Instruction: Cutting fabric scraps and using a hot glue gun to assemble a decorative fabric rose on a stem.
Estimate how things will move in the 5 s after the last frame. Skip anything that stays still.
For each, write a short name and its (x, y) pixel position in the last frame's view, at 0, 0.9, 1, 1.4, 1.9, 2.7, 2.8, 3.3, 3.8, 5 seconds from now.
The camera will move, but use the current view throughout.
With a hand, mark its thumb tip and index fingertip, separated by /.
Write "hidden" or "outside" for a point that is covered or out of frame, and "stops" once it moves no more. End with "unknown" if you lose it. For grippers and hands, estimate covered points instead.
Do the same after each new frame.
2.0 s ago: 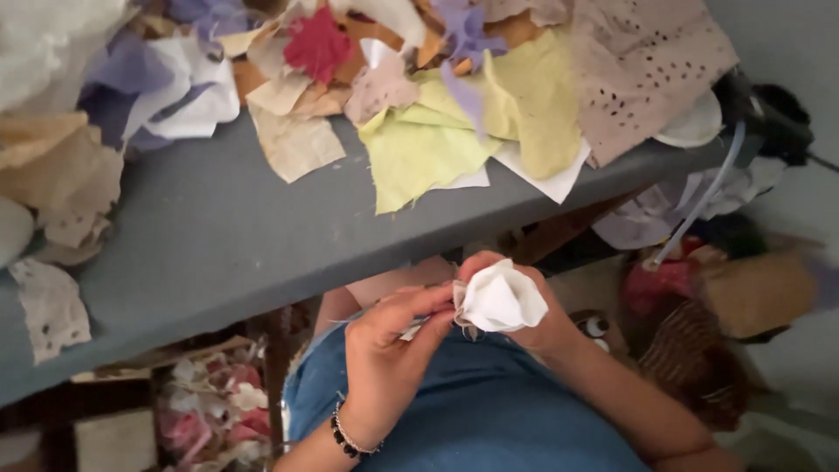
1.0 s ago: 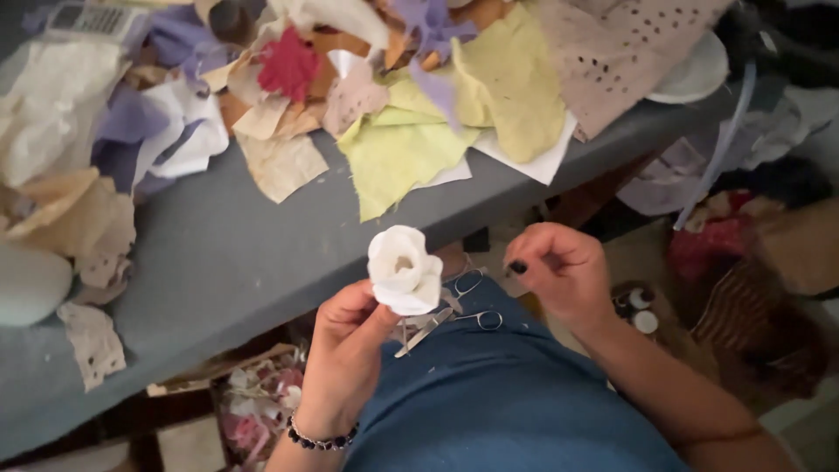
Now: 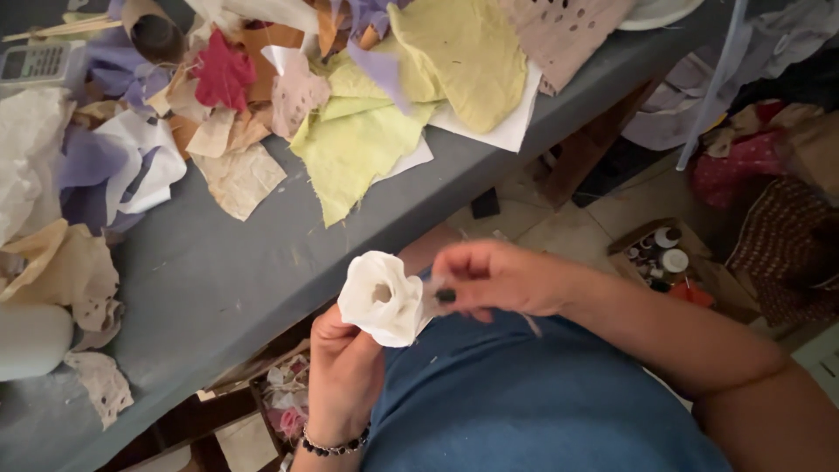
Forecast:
white fabric rose on a wooden stem: (383, 300) (476, 148) (487, 124) (515, 85) (553, 66) (604, 60) (596, 54) (570, 39) (499, 47) (464, 143)
black hot glue gun: outside outside outside outside outside (791, 169) (797, 171) (785, 181) (798, 95) outside
left hand: (396, 318)/(393, 295) (477, 202)/(486, 191) (490, 183)/(498, 178) (525, 149)/(530, 136) (565, 136)/(571, 117) (612, 136)/(619, 121) (607, 137)/(616, 123) (590, 126)/(608, 115) (535, 140)/(549, 103) (452, 210)/(466, 203)
right hand: (441, 288)/(444, 298) (768, 53)/(732, 79) outside outside (821, 140)/outside (765, 164)/(811, 132) (758, 178)/(813, 134) (740, 205)/(801, 147) (790, 116)/(820, 72) (550, 173)/(511, 149)

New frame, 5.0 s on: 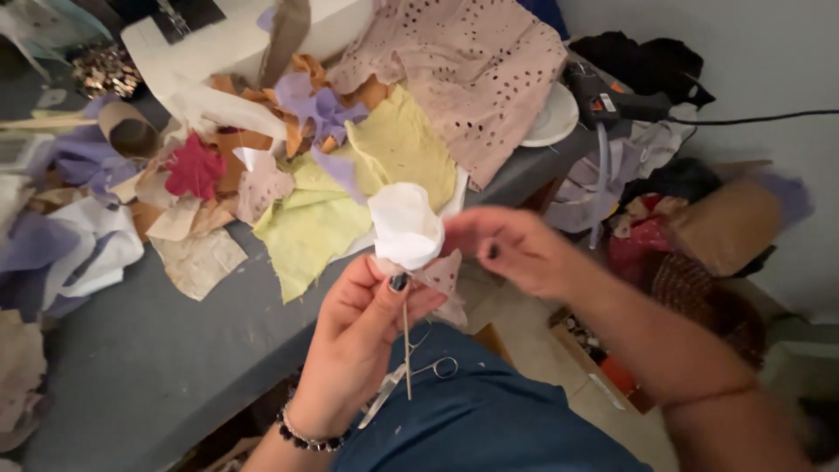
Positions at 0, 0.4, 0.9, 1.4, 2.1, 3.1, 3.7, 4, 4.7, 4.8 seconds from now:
white fabric rose on a wooden stem: (405, 229) (381, 264) (362, 282) (371, 306) (360, 311) (375, 308) (369, 301) (369, 300) (371, 298) (376, 300)
left hand: (396, 283)/(408, 277) (368, 305)/(372, 306) (357, 313)/(354, 304) (369, 325)/(359, 326) (368, 332)/(359, 315) (370, 335)/(365, 312) (361, 334)/(361, 316) (362, 332)/(359, 318) (361, 333)/(353, 317) (362, 336)/(356, 323)
right hand: (473, 252)/(442, 234) (424, 266)/(420, 265) (405, 278)/(397, 287) (393, 281)/(400, 288) (396, 281)/(396, 288) (397, 276)/(414, 314) (404, 308)/(392, 298) (397, 310)/(383, 298) (399, 340)/(376, 278) (383, 352)/(375, 269)

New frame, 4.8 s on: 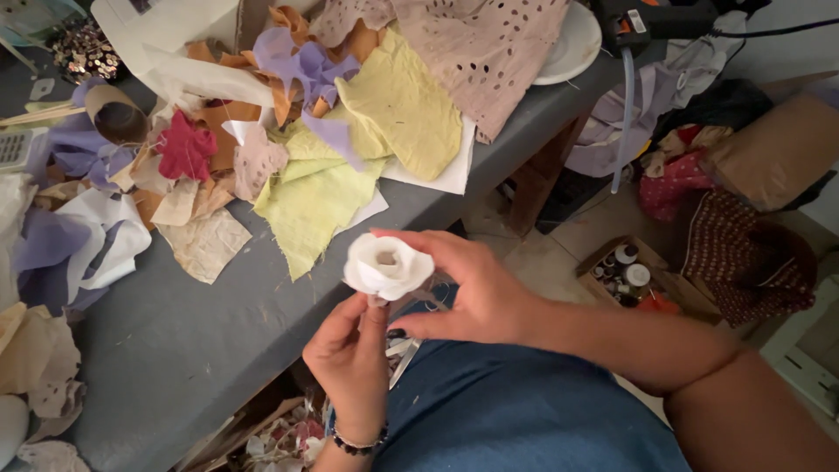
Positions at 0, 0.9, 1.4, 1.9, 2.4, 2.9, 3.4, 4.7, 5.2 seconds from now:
white fabric rose on a wooden stem: (387, 267) (398, 261) (402, 266) (380, 262) (356, 260) (359, 264) (401, 205) (568, 38) (607, 35)
black hot glue gun: (629, 20) (629, 20) (629, 20) (629, 20) (629, 20) (629, 20) (629, 20) (777, 170) (760, 156)
left hand: (378, 304)/(371, 292) (374, 312)/(364, 283) (373, 306)/(356, 290) (369, 310)/(359, 293) (353, 312)/(347, 299) (354, 312)/(344, 302) (385, 263)/(376, 255) (541, 118)/(534, 101) (582, 118)/(574, 105)
right hand: (397, 323)/(380, 237) (404, 301)/(395, 236) (399, 307)/(392, 237) (403, 297)/(384, 235) (410, 291)/(392, 247) (406, 298)/(399, 278) (527, 205)/(504, 188) (723, 206)/(762, 120) (717, 184)/(752, 111)

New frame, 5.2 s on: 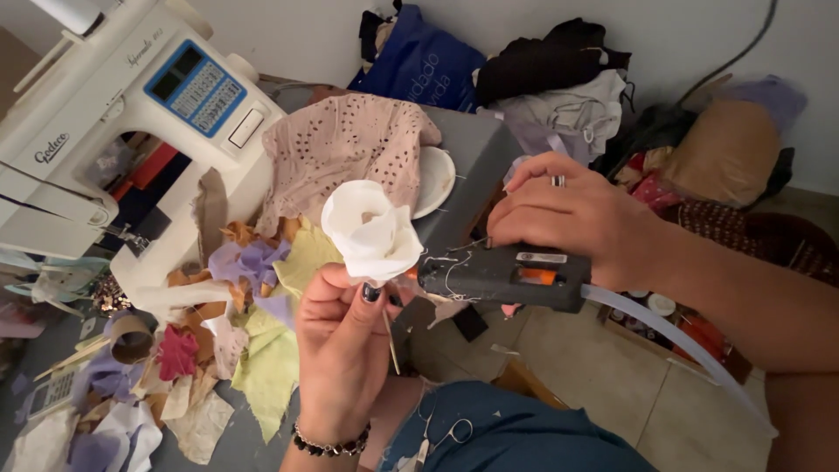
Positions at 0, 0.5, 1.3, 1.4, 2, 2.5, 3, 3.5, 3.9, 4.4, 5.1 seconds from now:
white fabric rose on a wooden stem: (370, 233) (344, 232) (231, 277) (209, 313) (269, 395) (276, 395) (288, 417) (280, 436) (284, 437) (290, 439) (299, 435)
black hot glue gun: (506, 277) (506, 287) (517, 228) (523, 163) (466, 138) (412, 189) stops
left hand: (372, 292)/(370, 281) (361, 296)/(345, 287) (290, 346)/(271, 299) (266, 376)/(241, 321) (258, 457)/(247, 445) (262, 460)/(264, 441) outside/(274, 457) outside/(266, 471) (291, 471)/outside outside outside
right hand: (500, 299)/(494, 243) (502, 315)/(497, 257) (528, 239)/(520, 218) (535, 193)/(533, 173) (495, 153)/(475, 119) (411, 251)/(383, 270) (306, 434)/(303, 412) (290, 446)/(282, 435) outside/(258, 447) outside/(268, 444) outside/(282, 435)

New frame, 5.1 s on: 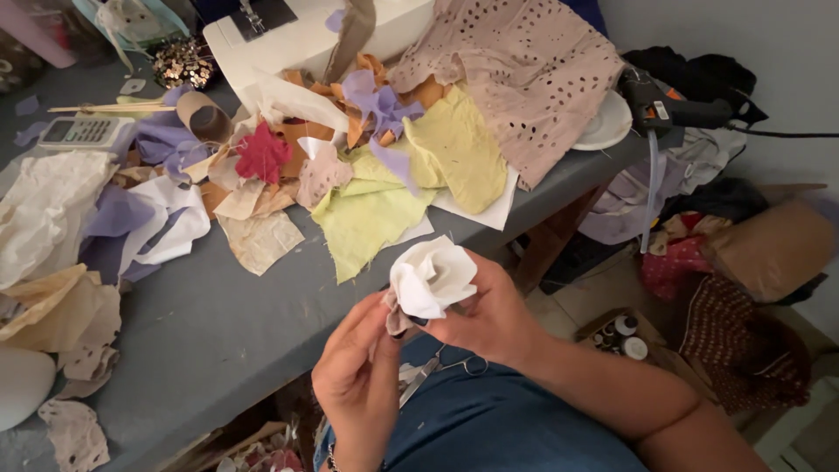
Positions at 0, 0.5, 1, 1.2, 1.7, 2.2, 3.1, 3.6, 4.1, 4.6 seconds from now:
white fabric rose on a wooden stem: (430, 279) (384, 279) (387, 285) (392, 291) (399, 289) (417, 289) (418, 297) (384, 282) (419, 242) (506, 179)
left hand: (399, 329)/(390, 302) (375, 325)/(363, 299) (375, 328)/(359, 306) (382, 332)/(362, 309) (382, 334)/(366, 317) (386, 335)/(380, 323) (398, 337)/(401, 320) (383, 326)/(389, 317) (423, 287)/(427, 274) (501, 228)/(505, 222)
right hand: (421, 318)/(408, 272) (440, 316)/(415, 276) (422, 291)/(415, 285) (418, 289)/(410, 287) (438, 322)/(404, 300) (414, 325)/(409, 289) (422, 340)/(415, 320) (448, 327)/(432, 310) (533, 269)/(515, 256) (692, 140)/(682, 76)

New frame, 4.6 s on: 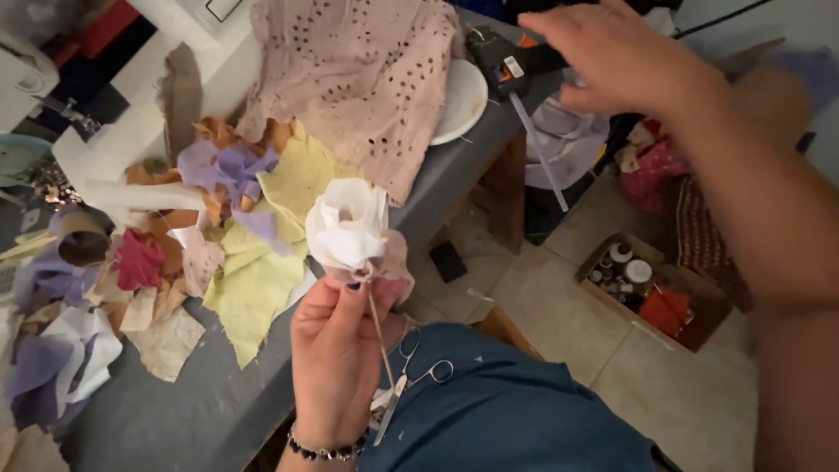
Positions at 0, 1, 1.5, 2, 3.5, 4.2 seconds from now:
white fabric rose on a wooden stem: (347, 228) (424, 156) (382, 151) (336, 153) (240, 181) (281, 262)
black hot glue gun: (505, 62) (582, 223) (580, 231) (616, 253) (541, 186) (491, 28)
left hand: (357, 283)/(365, 271) (429, 222)/(434, 223) (409, 223)/(425, 202) (369, 227)/(380, 212) (303, 258)/(307, 257) (308, 324)/(317, 293)
right hand: (564, 85)/(523, 22) (560, 255)/(574, 190) (556, 261)/(570, 196) (592, 291)/(580, 224) (575, 169)/(562, 164) (516, 49)/outside

